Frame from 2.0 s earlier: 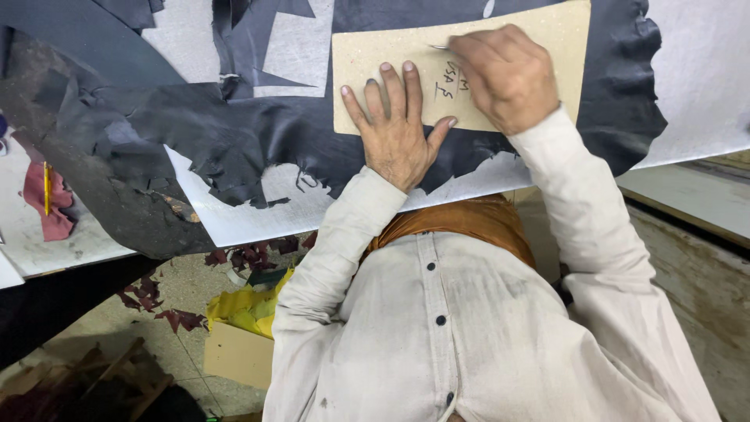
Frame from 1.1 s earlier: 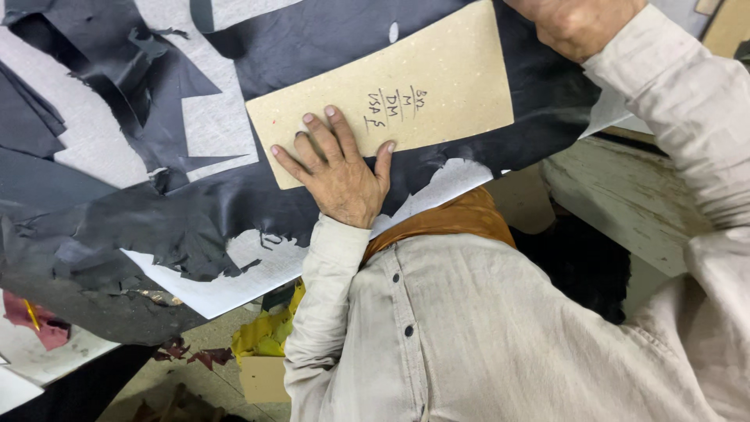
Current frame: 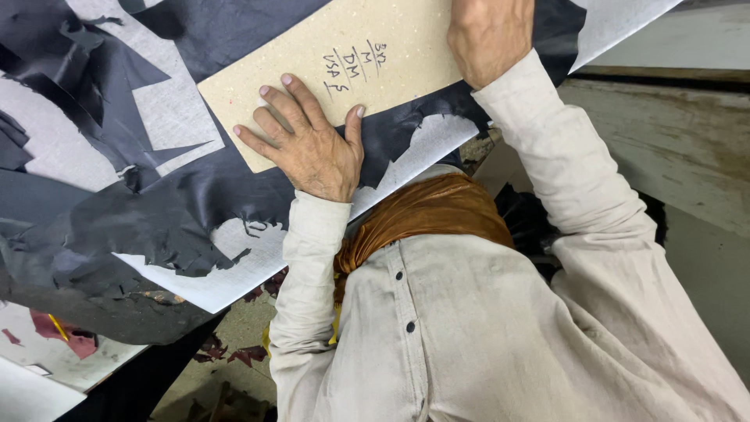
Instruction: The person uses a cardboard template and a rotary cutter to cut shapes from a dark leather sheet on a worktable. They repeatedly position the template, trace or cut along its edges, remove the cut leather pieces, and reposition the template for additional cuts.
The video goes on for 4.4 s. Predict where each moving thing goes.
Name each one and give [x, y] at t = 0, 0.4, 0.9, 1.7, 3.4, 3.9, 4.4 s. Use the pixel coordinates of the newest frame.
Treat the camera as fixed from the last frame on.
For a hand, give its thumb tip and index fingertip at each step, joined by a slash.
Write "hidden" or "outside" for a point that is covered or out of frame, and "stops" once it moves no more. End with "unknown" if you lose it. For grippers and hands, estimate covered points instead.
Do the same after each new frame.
large labeled cardboard template: [342, 64] [348, 75] [347, 72] [331, 75] [312, 71] hidden hidden
teal-handled cutter: hidden [488, 65] [494, 88] [304, 92] [262, 134] [328, 143] [425, 120]
left hand: [360, 105]/[285, 77] [359, 107]/[284, 80] [360, 110]/[285, 81] [358, 132]/[287, 95] [257, 108]/[251, 70] unknown

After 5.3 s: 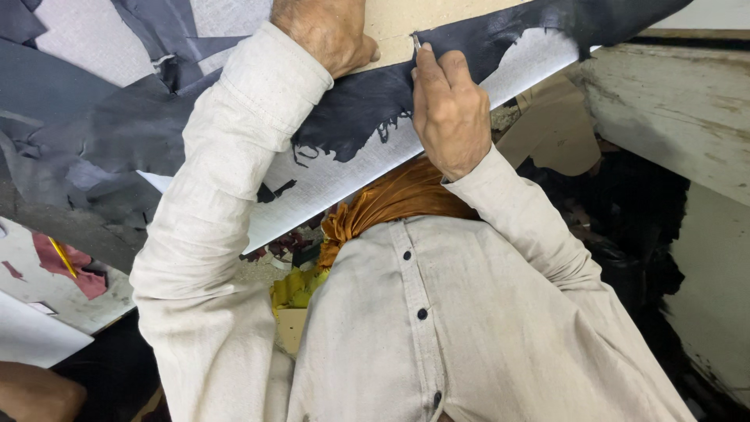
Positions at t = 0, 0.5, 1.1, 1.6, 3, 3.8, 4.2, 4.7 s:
large labeled cardboard template: [410, 14] [402, 13] [399, 16] [384, 20] hidden outside stops
teal-handled cutter: [418, 46] [442, 79] [542, 24] [621, 18] hidden outside outside outside
dark leather sheet: [164, 123] [164, 123] [164, 123] [164, 123] [164, 123] [299, 107] [289, 118] [303, 125]
left hand: [364, 50]/[337, 13] [367, 51]/[335, 9] [364, 52]/[337, 12] [348, 92]/outside [398, 62]/outside [448, 53]/outside [444, 65]/outside [583, 69]/[576, 61]
right hand: [419, 71]/[423, 47] [436, 79]/[434, 56] [447, 38]/[435, 30] [509, 40]/[506, 24] unknown

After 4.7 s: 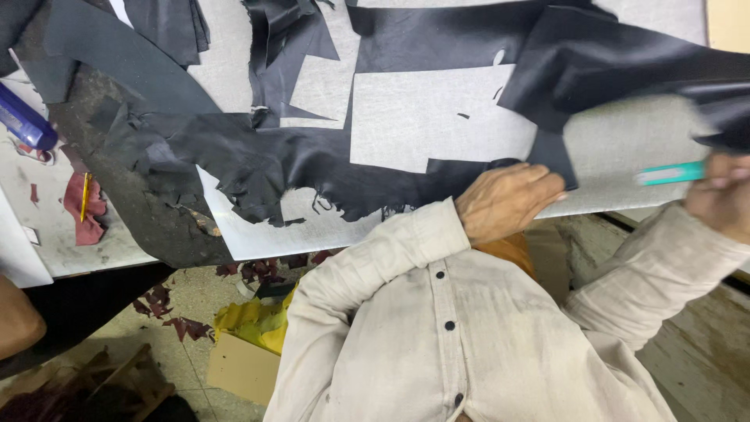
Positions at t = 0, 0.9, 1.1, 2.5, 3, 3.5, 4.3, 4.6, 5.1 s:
large labeled cardboard template: [729, 26] [729, 26] [729, 26] [729, 26] [729, 26] [729, 26] outside outside [677, 163]
teal-handled cutter: [677, 173] outside outside hidden hidden hidden hidden hidden [598, 242]
dark leather sheet: [328, 164] [231, 180] [231, 180] [279, 46] [281, 48] [309, 36] [309, 69] [301, 70] [361, 85]
large cut leather panel: [650, 68] [591, 36] outside hidden hidden hidden hidden hidden hidden
left hand: [550, 196]/[546, 190] [455, 60]/[473, 3] outside unknown
right hand: [649, 132]/[668, 131] [476, 110]/[494, 64] outside outside outside outside outside outside [645, 205]/[637, 206]

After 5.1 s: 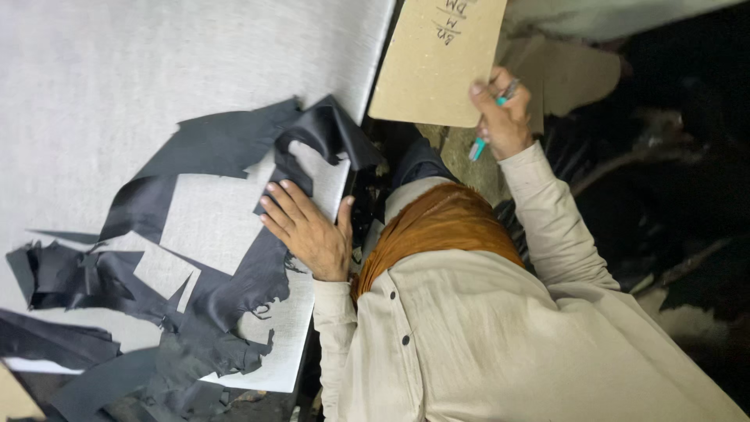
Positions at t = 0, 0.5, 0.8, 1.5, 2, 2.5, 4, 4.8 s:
large labeled cardboard template: [445, 41] [509, 74] hidden hidden hidden hidden hidden hidden
teal-handled cutter: [483, 141] [494, 150] [427, 136] [362, 127] [352, 149] [311, 149] [371, 100] outside
dark leather sheet: [229, 291] [214, 318] [181, 346] [239, 335] [259, 306] [256, 351] hidden [269, 320]
left hand: [349, 196]/[282, 184] [335, 208]/[260, 198] [335, 233]/[263, 233] [299, 261]/[278, 265] [226, 351]/[216, 353] [307, 266]/[294, 269] unknown
right hand: [473, 83]/[472, 83] [490, 104]/[490, 112] [403, 141]/[407, 119] [342, 125]/[336, 126] [336, 149]/[325, 138] [300, 151]/[299, 147] [347, 90]/[342, 75] outside

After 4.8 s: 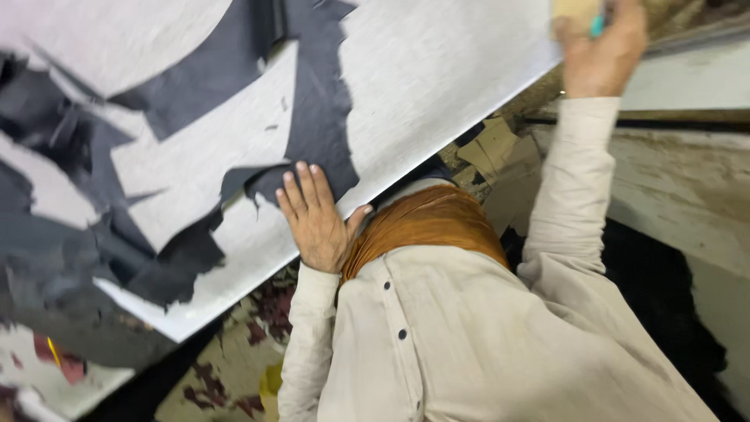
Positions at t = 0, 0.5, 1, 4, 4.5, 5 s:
teal-handled cutter: [599, 23] [487, 70] hidden [325, 160] [317, 127] [308, 89]
narrow cardboard template with hole: [574, 16] [374, 116] [306, 153] [290, 135] [280, 137] [280, 133]
left hand: [370, 206]/[312, 168] [329, 231]/[299, 217] [323, 217]/[295, 203] [292, 171]/[286, 113] [285, 172]/[290, 120] [284, 176]/[286, 118]
right hand: [567, 31]/outside [454, 83]/[452, 69] unknown

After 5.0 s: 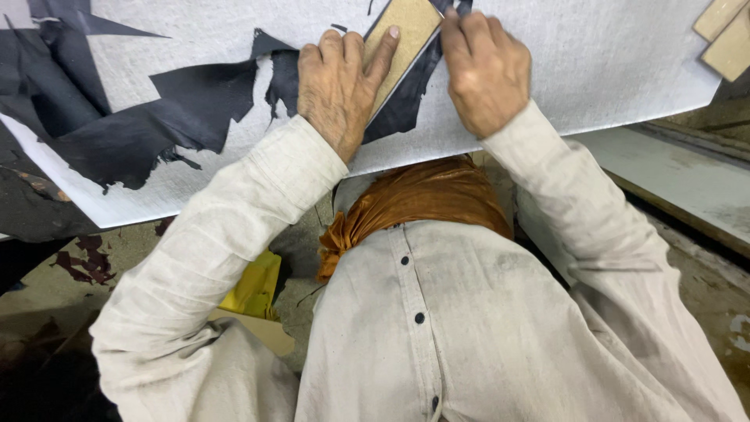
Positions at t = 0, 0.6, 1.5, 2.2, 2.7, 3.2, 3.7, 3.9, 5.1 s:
teal-handled cutter: [451, 12] [382, 83] [482, 70] [357, 119] [429, 35] [511, 28] [474, 55] [450, 149] [359, 144]
narrow cardboard template with hole: [393, 49] [385, 65] [392, 88] [396, 70] [375, 103] [397, 79] [313, 90] [297, 85] [297, 85]
narrow cut leather strip: hidden hidden hidden hidden hidden hidden [391, 99] [357, 141] outside
left hand: [348, 99]/[393, 32] [414, 185]/[373, 138] [370, 164]/[350, 139] [435, 186]/[383, 141] [434, 179]/[380, 134] [385, 150]/[352, 121] [324, 159]/[269, 136] [351, 214]/[290, 169] outside
right hand: [468, 32]/[459, 18] [332, 134]/[313, 127] [464, 63]/[462, 38] [340, 152]/[317, 146] [382, 94]/[353, 84] [475, 26]/[483, 12] [443, 43]/[462, 37] [413, 137]/[421, 129] [325, 127]/[338, 128]

